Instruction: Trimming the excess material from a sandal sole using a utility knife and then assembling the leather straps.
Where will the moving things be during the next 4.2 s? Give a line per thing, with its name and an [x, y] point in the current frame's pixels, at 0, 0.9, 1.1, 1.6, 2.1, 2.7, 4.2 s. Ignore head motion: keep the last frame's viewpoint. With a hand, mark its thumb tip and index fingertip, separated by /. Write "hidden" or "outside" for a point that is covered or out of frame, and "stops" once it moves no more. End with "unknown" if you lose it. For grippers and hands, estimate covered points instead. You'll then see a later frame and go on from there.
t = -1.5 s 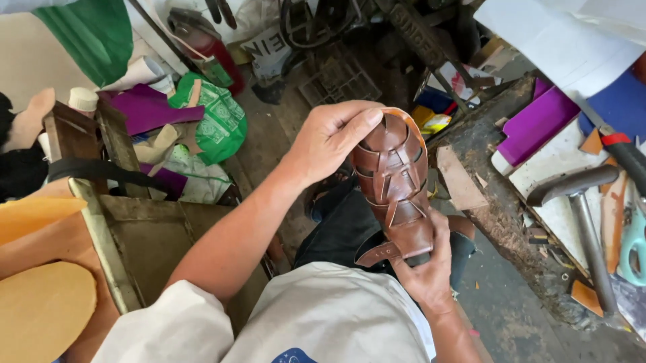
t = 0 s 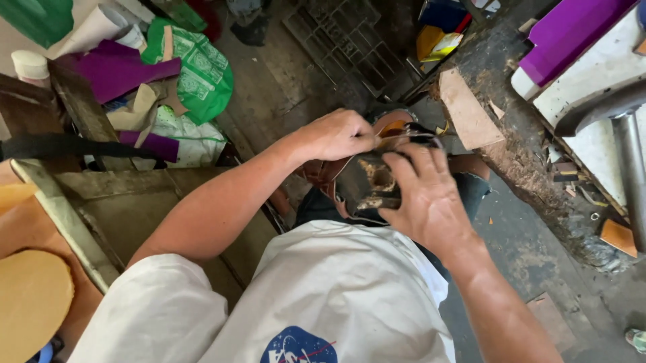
brown leather sandal: [338, 169] [349, 153] [335, 145] [341, 85] [338, 71] [334, 73] [328, 76]
dark grey shoe last: [367, 184] [378, 163] [363, 157] [362, 94] [358, 76] [355, 83] [354, 71]
left hand: [379, 140]/[366, 152] [368, 132]/[353, 146] [349, 127]/[334, 134] [344, 86]/[345, 83] [343, 78]/[343, 80] [341, 64]/[339, 69] [330, 83]/[328, 88]
right hand: [382, 198]/[386, 155] [371, 107]/[393, 113] [357, 104]/[374, 102] [360, 45]/[376, 44] [355, 26]/[365, 15] [344, 43]/[363, 41] outside/[343, 6]

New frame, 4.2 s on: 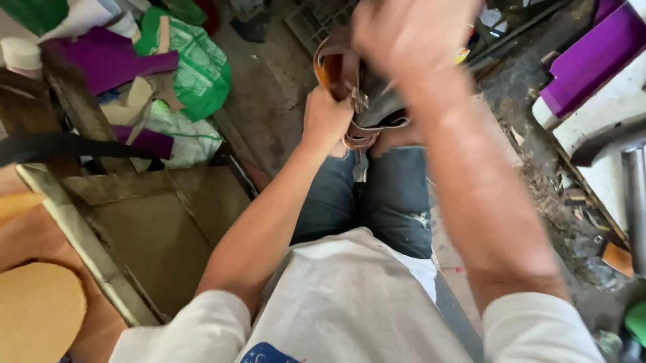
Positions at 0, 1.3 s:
brown leather sandal: [348, 91] [242, 104]
dark grey shoe last: [384, 93] [396, 174]
left hand: [350, 98]/[347, 103] [245, 105]/[233, 98]
right hand: [362, 17]/[378, 29] [427, 204]/[424, 215]

